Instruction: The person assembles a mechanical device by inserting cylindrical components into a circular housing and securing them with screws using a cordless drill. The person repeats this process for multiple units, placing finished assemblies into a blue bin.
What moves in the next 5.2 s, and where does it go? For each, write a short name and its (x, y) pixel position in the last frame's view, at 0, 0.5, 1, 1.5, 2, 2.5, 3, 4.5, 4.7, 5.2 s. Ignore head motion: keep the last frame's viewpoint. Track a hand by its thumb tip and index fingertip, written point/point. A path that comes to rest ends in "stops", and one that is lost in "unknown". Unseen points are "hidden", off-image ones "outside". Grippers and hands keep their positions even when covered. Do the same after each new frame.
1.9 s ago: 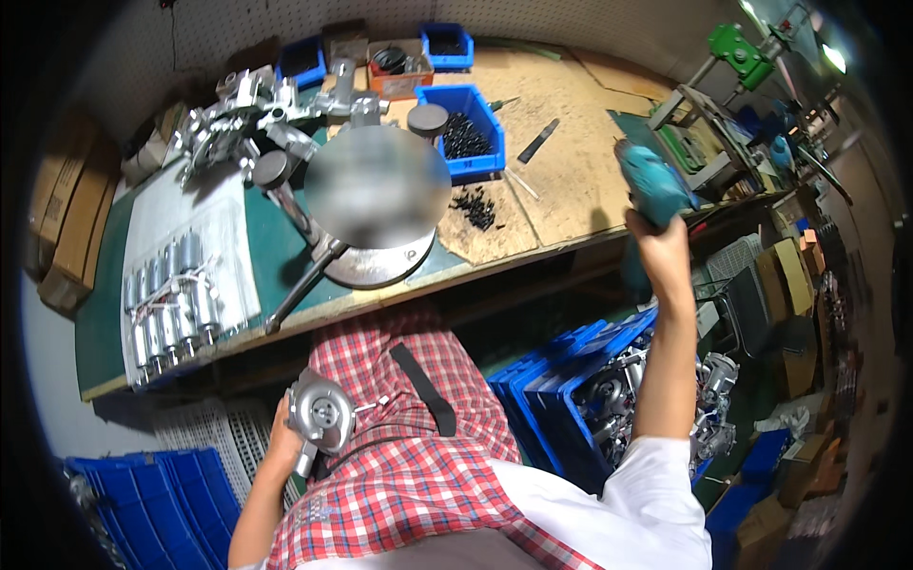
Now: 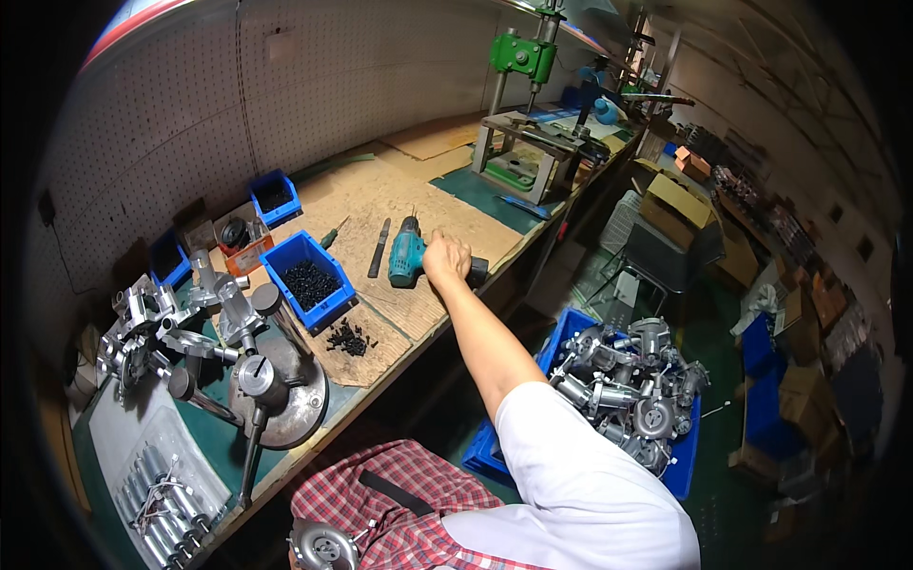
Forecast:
teal cordless drill: (421, 256) (422, 252) (404, 268) (415, 264) stops
round aluminum housing with motor: (327, 549) (323, 537) (344, 525) (315, 516) (283, 482) (225, 337) (227, 343) (240, 337) stops
steel fixture lever: (253, 455) (253, 455) (253, 455) (253, 455) (253, 455) hidden hidden hidden (281, 466) (326, 417)
left hand: (312, 507)/(302, 492) (308, 510)/(298, 495) (344, 538)/(328, 521) (333, 538)/(326, 516) (304, 500)/(295, 477) (256, 359)/(242, 338) (257, 359)/(249, 341) (279, 350)/(260, 337) (281, 348)/(259, 332) (282, 356)/(262, 341)
right hand: (436, 241)/(437, 233) (431, 240)/(433, 238) (446, 226)/(452, 223) (456, 209)/(465, 191) (345, 503)/(325, 480) (287, 363)/(296, 356) (283, 353)/(291, 347) (273, 485)/(271, 486) (268, 480)/(262, 475) (368, 421)/(341, 396)

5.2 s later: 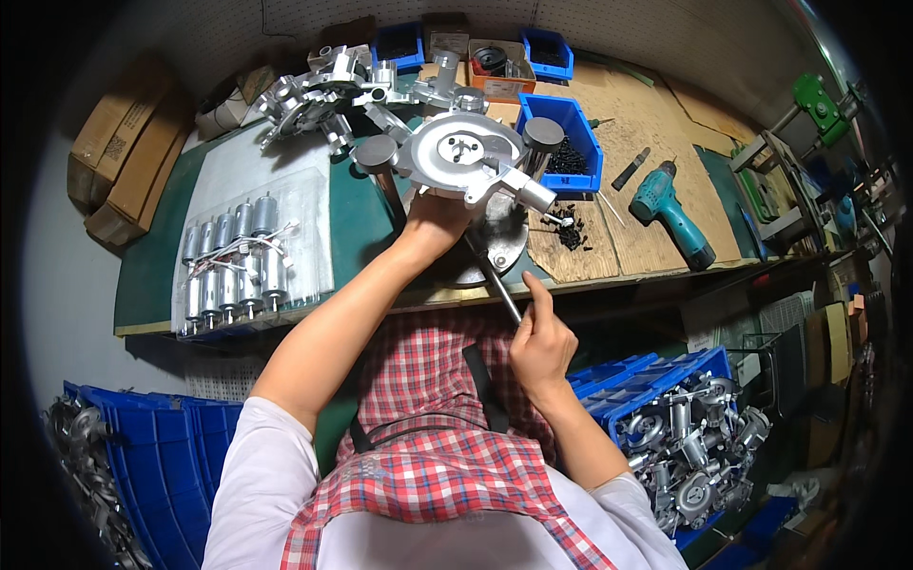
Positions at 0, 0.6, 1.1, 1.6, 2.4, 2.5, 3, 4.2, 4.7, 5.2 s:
teal cordless drill: (666, 209) (666, 209) (666, 209) (666, 209) (666, 209) (666, 209) hidden (668, 205) (666, 206) (752, 126)
round aluminum housing with motor: (462, 155) (461, 155) (462, 156) (465, 156) (466, 155) (463, 156) (442, 149) (466, 167) stops
steel fixture lever: (496, 282) (494, 276) (458, 290) (473, 292) (486, 283) (506, 296) (542, 262) (532, 269) stops
left hand: (489, 197)/(475, 171) (488, 192)/(472, 173) (490, 193)/(471, 175) (493, 190)/(474, 172) (486, 191)/(476, 176) (490, 192)/(480, 173) (456, 181)/(442, 158) unknown
right hand: (529, 313)/(529, 275) (496, 307)/(494, 322) (440, 315)/(441, 328) (459, 318)/(460, 330) (514, 314)/(516, 297) (556, 311)/(559, 288) (593, 255)/(604, 231) (661, 217)/(672, 183) (660, 217)/(669, 185) (717, 146)/(717, 135)

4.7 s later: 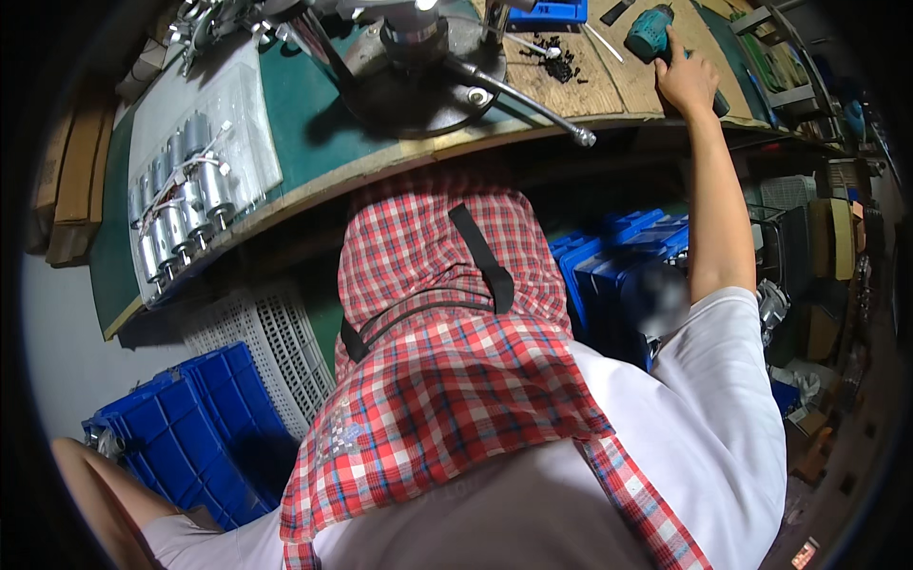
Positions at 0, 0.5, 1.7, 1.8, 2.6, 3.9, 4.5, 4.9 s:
right hand: (659, 58)/(666, 26) outside unknown

